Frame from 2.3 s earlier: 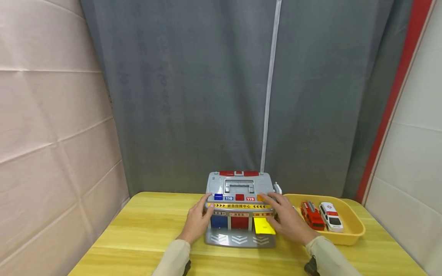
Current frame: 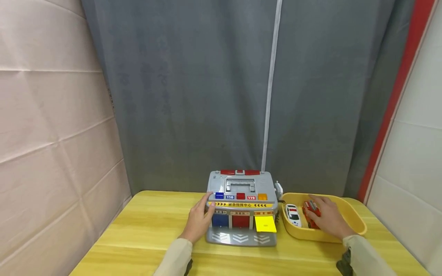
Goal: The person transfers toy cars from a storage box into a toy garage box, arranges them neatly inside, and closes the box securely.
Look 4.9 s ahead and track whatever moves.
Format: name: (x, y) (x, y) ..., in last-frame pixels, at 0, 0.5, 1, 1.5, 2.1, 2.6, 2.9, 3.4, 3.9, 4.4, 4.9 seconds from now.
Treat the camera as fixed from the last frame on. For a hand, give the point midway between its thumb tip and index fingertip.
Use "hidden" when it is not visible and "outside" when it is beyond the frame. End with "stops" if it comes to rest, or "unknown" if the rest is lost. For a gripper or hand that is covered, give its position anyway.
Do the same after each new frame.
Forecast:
white toy ambulance: (329, 214) (329, 214) (327, 211) (328, 211) (329, 211) (327, 211) (327, 210) (329, 209) (326, 205) (322, 204) (317, 207)
right hand: (309, 206) (323, 210) (329, 214) (328, 217) (329, 217) (328, 215) (328, 214) (328, 212) (327, 209) (324, 209) (319, 215)

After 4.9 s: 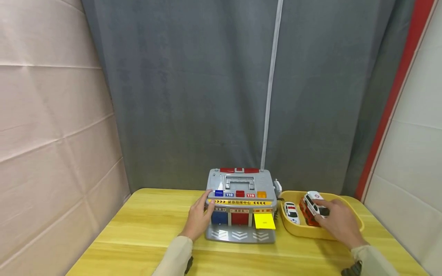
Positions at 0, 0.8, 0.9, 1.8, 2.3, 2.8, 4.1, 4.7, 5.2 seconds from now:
white toy ambulance: (316, 205) (306, 212) (304, 213) (295, 223) (291, 229) (284, 235) (273, 239) (270, 239) (266, 239)
right hand: (317, 212) (306, 222) (305, 223) (297, 234) (292, 239) (283, 245) (270, 246) (266, 245) (261, 244)

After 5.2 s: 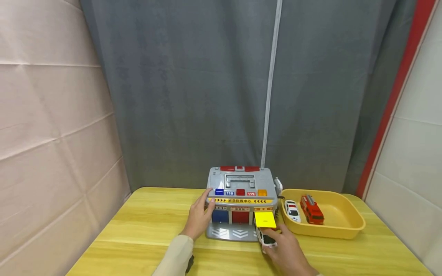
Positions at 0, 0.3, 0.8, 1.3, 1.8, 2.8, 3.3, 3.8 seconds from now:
right hand: (262, 242) (262, 243) (262, 243) (261, 246) (271, 252) (274, 228) (270, 223) (269, 222)

